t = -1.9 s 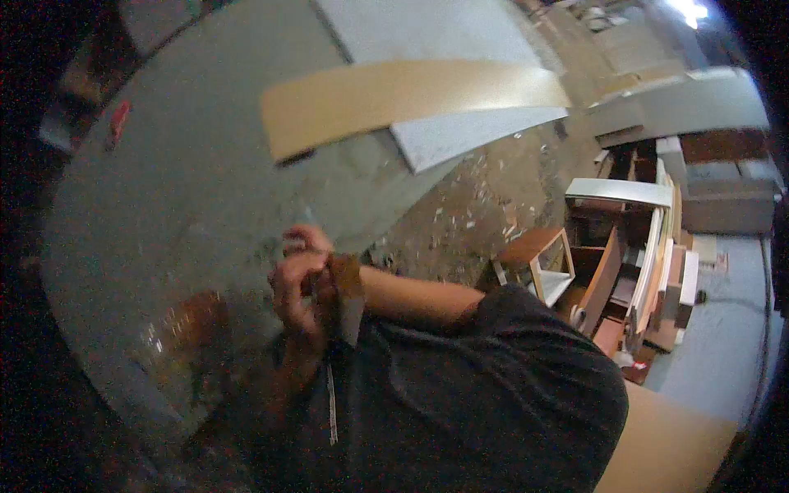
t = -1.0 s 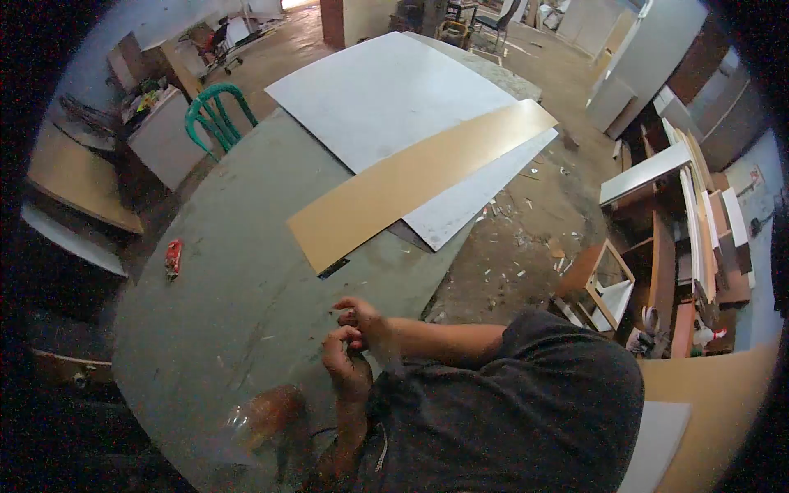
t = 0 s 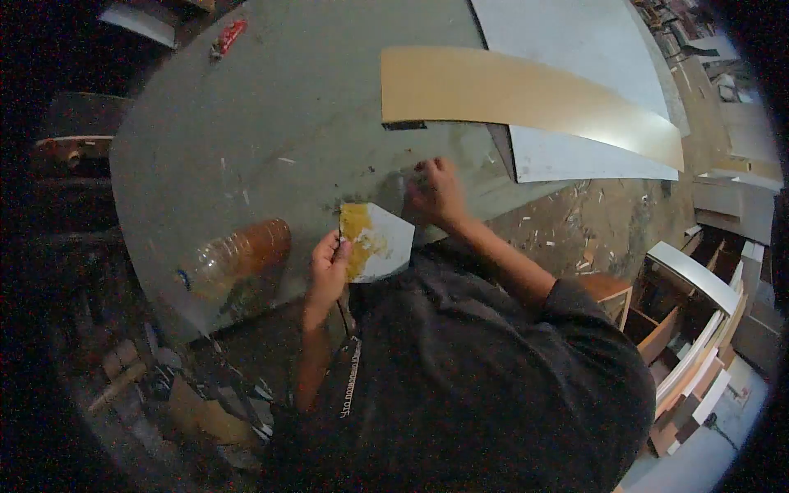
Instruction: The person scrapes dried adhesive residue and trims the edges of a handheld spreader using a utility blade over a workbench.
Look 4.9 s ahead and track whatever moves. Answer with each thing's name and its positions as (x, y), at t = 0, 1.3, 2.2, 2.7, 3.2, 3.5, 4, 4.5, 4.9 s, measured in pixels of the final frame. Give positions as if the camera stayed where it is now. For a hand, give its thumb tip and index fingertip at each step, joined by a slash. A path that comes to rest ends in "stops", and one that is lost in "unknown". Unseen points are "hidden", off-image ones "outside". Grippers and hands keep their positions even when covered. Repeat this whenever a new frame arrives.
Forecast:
white glue-stained notched spreader: (375, 243) (367, 256) (371, 259) (380, 263) (376, 265) (366, 266) (383, 276) (381, 280) (371, 276)
dark utility blade: (404, 124) (400, 149) (355, 210) (371, 199) (353, 201) (366, 206) (385, 216) (385, 224) (374, 212)
left hand: (348, 240)/(353, 234) (353, 268)/(357, 239) (322, 224)/(355, 220) (364, 242)/(372, 230) (358, 247)/(361, 229) (349, 260)/(358, 226) (361, 265)/(360, 250) (360, 261)/(359, 253) (353, 258)/(349, 248)
right hand: (417, 186)/(422, 167) (416, 148)/(414, 154) (369, 190)/(386, 180) (367, 206)/(378, 196) (346, 218)/(369, 211) (363, 216)/(373, 211) (381, 233)/(389, 226) (384, 243)/(391, 235) (377, 241)/(384, 230)

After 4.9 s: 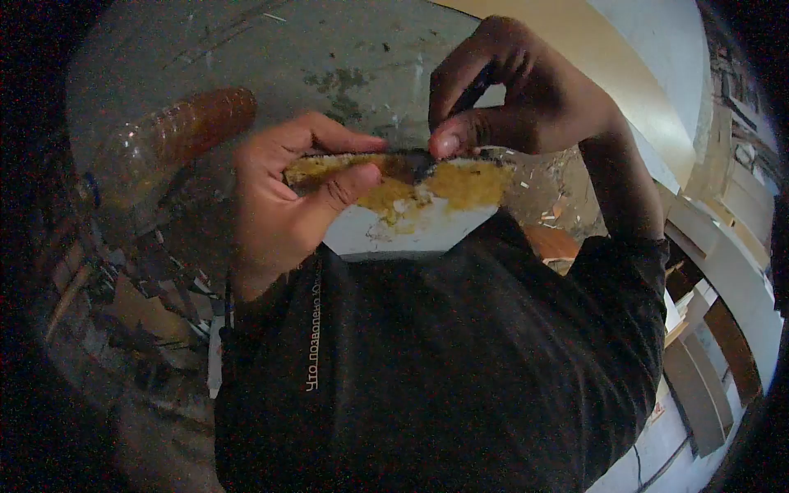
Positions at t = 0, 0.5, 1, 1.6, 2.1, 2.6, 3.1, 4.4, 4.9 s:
white glue-stained notched spreader: (399, 203) (419, 206) (420, 216) (452, 204) (464, 221) (453, 229) (444, 249) (413, 260) (410, 262)
dark utility blade: (459, 111) (464, 130) (464, 142) (466, 150) (470, 156) (449, 155) (504, 133) (470, 123) (468, 124)
left hand: (378, 169)/(370, 150) (399, 183)/(395, 166) (403, 186)/(403, 169) (439, 190)/(427, 155) (451, 185)/(438, 156) (435, 177)/(427, 171) (394, 184)/(408, 184) (342, 226)/(325, 223) (328, 220)/(302, 215)
right hand: (436, 155)/(444, 139) (461, 171)/(466, 163) (446, 169)/(473, 167) (464, 122)/(467, 147) (492, 121)/(476, 147) (469, 141)/(431, 158) (550, 128)/(494, 178) (519, 118)/(477, 166) (522, 111)/(481, 187)

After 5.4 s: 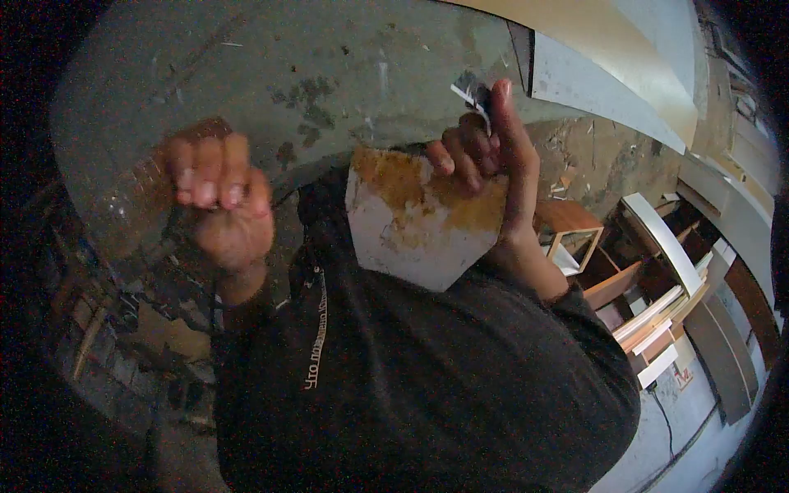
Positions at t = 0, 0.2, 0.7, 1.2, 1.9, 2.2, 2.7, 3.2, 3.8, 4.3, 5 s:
white glue-stained notched spreader: (419, 216) (412, 210) (415, 204) (441, 216) (450, 213) (449, 220) (457, 230) (382, 249) (354, 230) (372, 229) (352, 228)
dark utility blade: (472, 92) (474, 83) (485, 80) (533, 92) (488, 104) (483, 120) (498, 140) (455, 119) (441, 163) (449, 174) (489, 104)
left hand: (195, 199)/(198, 178) (308, 153)/(261, 124) (364, 109)/(348, 91) (411, 168)/(417, 144) (423, 168)/(419, 140) (425, 189)/(418, 160) (434, 195)/(418, 165) (384, 240)/(360, 163) (342, 191)/(362, 109) (364, 188)/(371, 145) (310, 192)/(302, 138)
right hand: (514, 80)/(490, 135) (518, 61)/(493, 125) (519, 67)/(480, 98) (519, 76)/(517, 72) (449, 137)/(459, 130) (447, 155)/(457, 152) (465, 169)/(480, 168) (439, 128)/(451, 131) (430, 193)/(434, 182) (435, 203)/(432, 192) (442, 133)/(453, 141)

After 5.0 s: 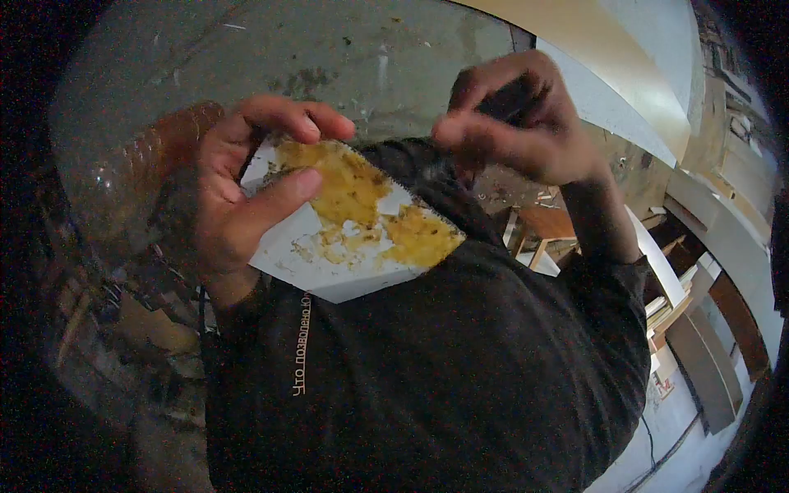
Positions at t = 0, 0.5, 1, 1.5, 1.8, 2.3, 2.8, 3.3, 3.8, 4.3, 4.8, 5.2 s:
white glue-stained notched spreader: (349, 222) (339, 202) (326, 198) (314, 207) (307, 203) (319, 190) (326, 136) (320, 97) (334, 104) (320, 90) (319, 86) (325, 109)
dark utility blade: (491, 111) (398, 59) (409, 56) stops
left hand: (309, 184)/(306, 131) (290, 164)/(276, 115) (297, 161)/(277, 118) (264, 160)/(246, 119) (258, 157)/(240, 115) (275, 140)/(268, 102) (343, 183)/(342, 164) (376, 146)/(372, 122) (351, 125)/(346, 98) (337, 87)/(304, 77) (336, 81)/(294, 69) (334, 82)/(295, 67)
right hand: (442, 135)/(450, 143) (384, 65)/(407, 64) (397, 187)/(402, 149) (391, 189)/(363, 162) (378, 181)/(370, 153) (393, 161)/(385, 140) (372, 194)/(368, 171) (469, 54)/(471, 47) (355, 116)/(362, 119) (375, 118)/(380, 114) (389, 113)/(391, 109) (374, 115)/(374, 106)

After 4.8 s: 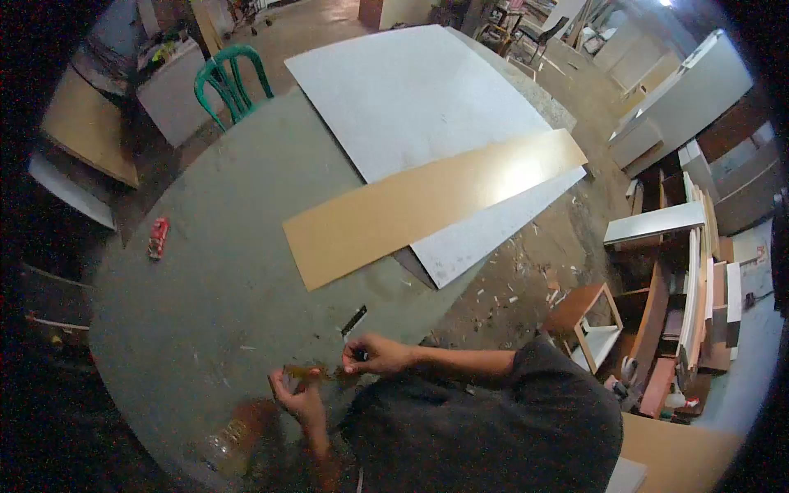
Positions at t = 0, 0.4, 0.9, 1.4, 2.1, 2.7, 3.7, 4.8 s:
white glue-stained notched spreader: (308, 373) (319, 383) (326, 339) (321, 350) (319, 342) (333, 324) (380, 381) (368, 385)
left hand: (313, 369)/(291, 369) (313, 369)/(291, 369) (300, 334)/(287, 349) (303, 337)/(290, 351) (302, 334)/(296, 331) (295, 342)/(282, 334) (356, 379)/(351, 375) (338, 387)/(341, 382)
right hand: (347, 372)/(349, 367) (346, 373)/(344, 368) (316, 308)/(324, 307) (319, 335)/(327, 324) (299, 322)/(302, 313) (305, 293)/(313, 286) (346, 348)/(358, 354) (328, 355)/(343, 358)

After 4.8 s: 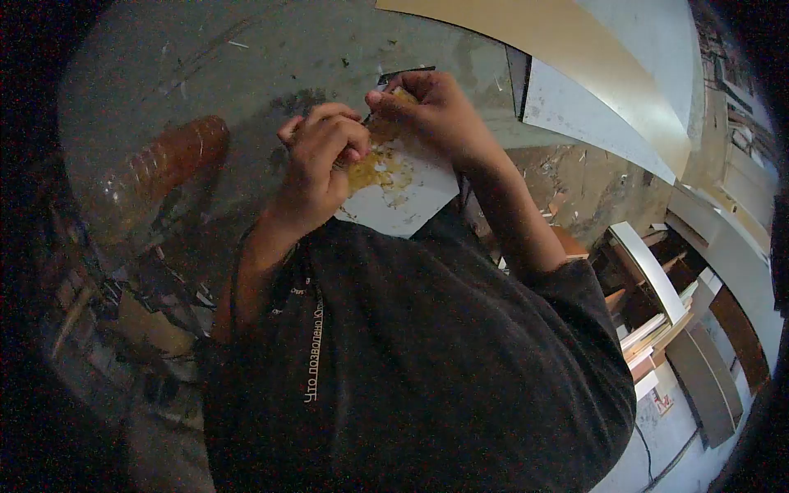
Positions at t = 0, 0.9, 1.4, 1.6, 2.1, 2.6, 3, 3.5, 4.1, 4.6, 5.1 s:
white glue-stained notched spreader: (394, 176) (400, 183) (401, 176) (399, 183) (388, 195) (386, 183) (389, 182) (391, 202) (380, 209) (387, 182) (400, 161)
left hand: (345, 153)/(359, 148) (365, 152)/(370, 140) (369, 139)/(367, 124) (369, 151)/(373, 142) (342, 173)/(359, 158) (350, 153)/(354, 151) (345, 158)/(343, 157) (347, 167)/(337, 168) (334, 187)/(329, 193) (318, 156)/(316, 132) (315, 151)/(336, 115)
right hand: (371, 96)/(383, 114) (379, 101)/(389, 111) (377, 94)/(394, 103) (385, 111)/(401, 115) (363, 130)/(382, 138) (368, 114)/(384, 120) (370, 119)/(386, 117) (361, 128)/(380, 130) (349, 140)/(375, 146) (367, 82)/(393, 102) (373, 27)/(401, 60)

